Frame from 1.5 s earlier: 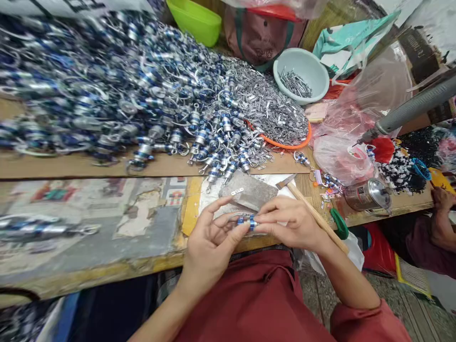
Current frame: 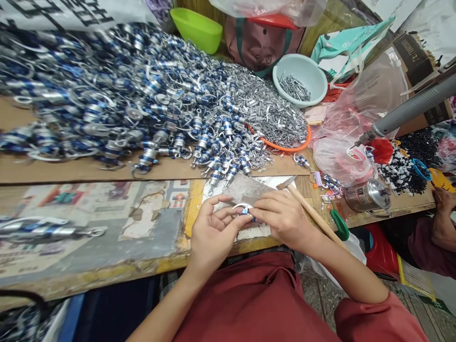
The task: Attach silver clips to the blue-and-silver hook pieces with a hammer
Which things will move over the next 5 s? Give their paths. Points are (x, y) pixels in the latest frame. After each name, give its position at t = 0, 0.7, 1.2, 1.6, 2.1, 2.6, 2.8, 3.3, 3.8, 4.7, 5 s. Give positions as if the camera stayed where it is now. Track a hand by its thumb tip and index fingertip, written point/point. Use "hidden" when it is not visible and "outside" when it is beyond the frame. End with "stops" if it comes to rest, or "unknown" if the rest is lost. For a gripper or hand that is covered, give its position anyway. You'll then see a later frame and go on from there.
wooden-handled hammer: (314, 212) (304, 217) (302, 223) (312, 214) (315, 214) (319, 214) stops
blue-and-silver hook piece: (247, 212) (252, 216) (250, 216) (253, 216) (254, 216) (254, 212) (249, 210) (256, 215) (255, 217) (252, 214) (250, 214)
left hand: (251, 214)/(230, 200) (252, 214)/(230, 198) (252, 214)/(228, 196) (252, 214)/(234, 198) (250, 217)/(248, 218) (253, 216)/(253, 196) (255, 216)/(254, 196) (253, 217)/(255, 218) (261, 228)/(252, 199) (259, 222)/(238, 186) (258, 219)/(237, 187)
right hand: (261, 212)/(247, 215) (301, 220)/(287, 203) (299, 224)/(274, 208) (304, 217)/(298, 198) (265, 173)/(258, 176) (265, 182)/(262, 182) (255, 215)/(248, 221) (274, 230)/(261, 227) (267, 225)/(261, 222) (272, 176)/(268, 176) (263, 211)/(253, 216)

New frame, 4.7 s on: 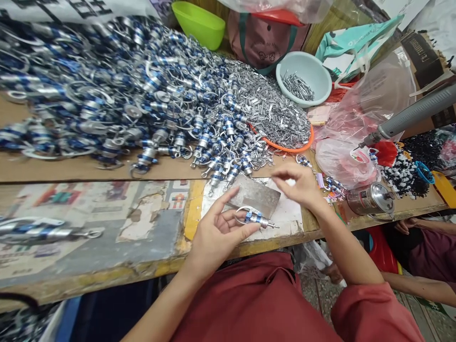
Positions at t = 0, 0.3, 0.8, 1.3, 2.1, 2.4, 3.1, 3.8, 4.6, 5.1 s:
wooden-handled hammer: (322, 219) (322, 219) (318, 214) (322, 228) (318, 211) (321, 217) stops
blue-and-silver hook piece: (253, 218) (251, 218) (254, 218) (254, 218) hidden hidden (99, 212) stops
blue-and-silver hook piece: (147, 157) (147, 157) (147, 157) (147, 157) (147, 157) (147, 157) (253, 206) (247, 204) (250, 209) (251, 218)
right hand: (273, 178)/(269, 178) (264, 214)/(254, 219) (306, 204)/(296, 194) (306, 230)/(292, 212) (309, 203)/(308, 192) (296, 178)/(287, 174) (283, 167)/(275, 163) (250, 205)/(250, 208) (268, 230)/(255, 230) (261, 229)/(255, 224)

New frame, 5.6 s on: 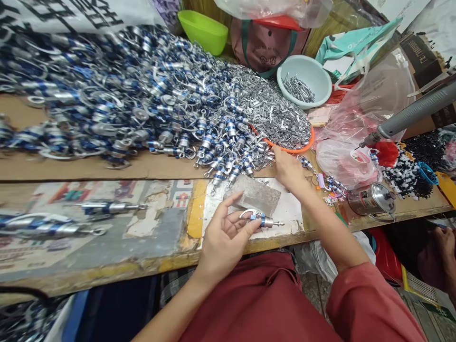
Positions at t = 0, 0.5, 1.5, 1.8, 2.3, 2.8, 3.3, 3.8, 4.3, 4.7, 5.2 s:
wooden-handled hammer: (320, 215) (320, 215) (311, 219) (308, 224) (316, 211) (317, 212) stops
blue-and-silver hook piece: (258, 219) (254, 217) (256, 218) (255, 219) (257, 219) (255, 220) (249, 216) (255, 224) (252, 222) (255, 219) (254, 218)
left hand: (260, 219)/(241, 193) (258, 218)/(235, 191) (258, 217)/(234, 191) (258, 218)/(233, 191) (252, 220)/(251, 219) (252, 219)/(254, 217) (253, 221)/(255, 206) (251, 224)/(253, 225) (259, 231)/(252, 208) (258, 221)/(242, 195) (260, 221)/(240, 191)
right hand: (282, 164)/(273, 153) (262, 203)/(256, 207) (306, 221)/(296, 205) (301, 228)/(278, 215) (302, 194)/(300, 189) (278, 167)/(271, 163) (254, 223)/(250, 226) (269, 241)/(254, 239) (265, 230)/(259, 229) (271, 161)/(262, 155) (260, 205)/(257, 209)

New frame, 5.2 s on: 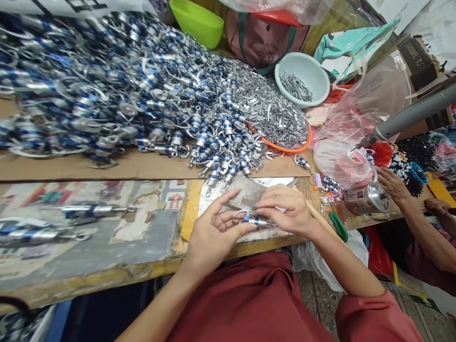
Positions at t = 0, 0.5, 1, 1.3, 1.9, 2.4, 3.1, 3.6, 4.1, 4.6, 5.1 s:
left hand: (258, 223)/(238, 191) (260, 222)/(239, 191) (260, 222)/(239, 190) (260, 222)/(238, 190) (260, 222)/(241, 193) (254, 221)/(252, 216) (255, 220)/(252, 200) (252, 223)/(252, 223) (256, 224)/(255, 227) (259, 222)/(242, 191) (258, 224)/(236, 187)
right hand: (259, 206)/(256, 210) (251, 215)/(253, 217) (298, 202)/(301, 193) (299, 217)/(292, 204) (301, 217)/(293, 197) (273, 163)/(267, 164) (258, 218)/(249, 221) (271, 234)/(258, 233) (267, 230)/(257, 232) (266, 172)/(258, 171) (269, 169)/(264, 171)

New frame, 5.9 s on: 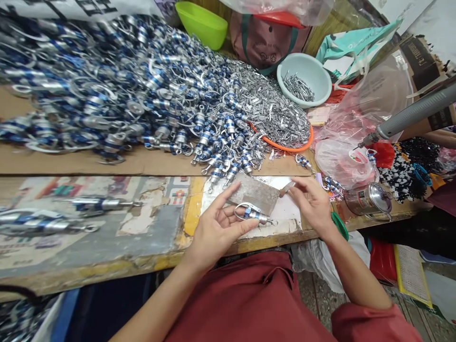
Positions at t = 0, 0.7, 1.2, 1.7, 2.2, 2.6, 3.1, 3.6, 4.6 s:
wooden-handled hammer: (313, 213) (306, 222) (318, 202) (319, 207) (321, 214) stops
blue-and-silver hook piece: (253, 215) (252, 214) (181, 205) (58, 212) stops
blue-and-silver hook piece: hidden (215, 173) (215, 173) (215, 173) (207, 173) (194, 172) (243, 214) (243, 212) (250, 217)
small silver clip: hidden hidden hidden hidden (263, 162) (262, 175) (260, 197) hidden hidden
left hand: (257, 219)/(236, 183) (258, 219)/(235, 183) (219, 211)/(199, 185) unknown
right hand: (275, 193)/(265, 188) (296, 219)/(276, 202) (301, 197)/(299, 180) (268, 172)/(264, 167) (266, 167)/(261, 168) (236, 209)/(232, 208) (260, 196)/(262, 201) (256, 211)/(248, 216) (266, 220)/(247, 224)

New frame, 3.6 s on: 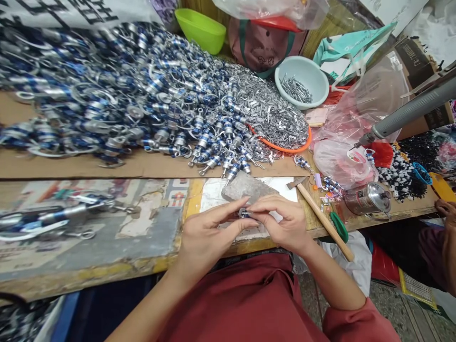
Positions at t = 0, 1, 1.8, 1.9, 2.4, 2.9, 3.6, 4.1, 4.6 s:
wooden-handled hammer: (321, 215) (321, 215) (321, 215) (321, 215) (321, 215) (321, 215) (311, 221) (316, 212) (317, 213)
blue-and-silver hook piece: (244, 213) (251, 218) (254, 217) (253, 216) (251, 213) (248, 211) (252, 214) stops
left hand: (252, 217)/(249, 200) (241, 211)/(248, 217) (257, 215)/(235, 184) (256, 216)/(232, 183) (253, 215)/(226, 182) (253, 214)/(227, 182) (254, 213)/(227, 182) (255, 213)/(238, 190) (248, 213)/(248, 210)
right hand: (256, 212)/(248, 217) (267, 222)/(248, 225) (267, 165)/(258, 164) (268, 165)/(258, 159) (260, 207)/(249, 208) (261, 215)/(249, 213) (300, 225)/(285, 207) (305, 215)/(301, 197) (271, 163)/(266, 164)

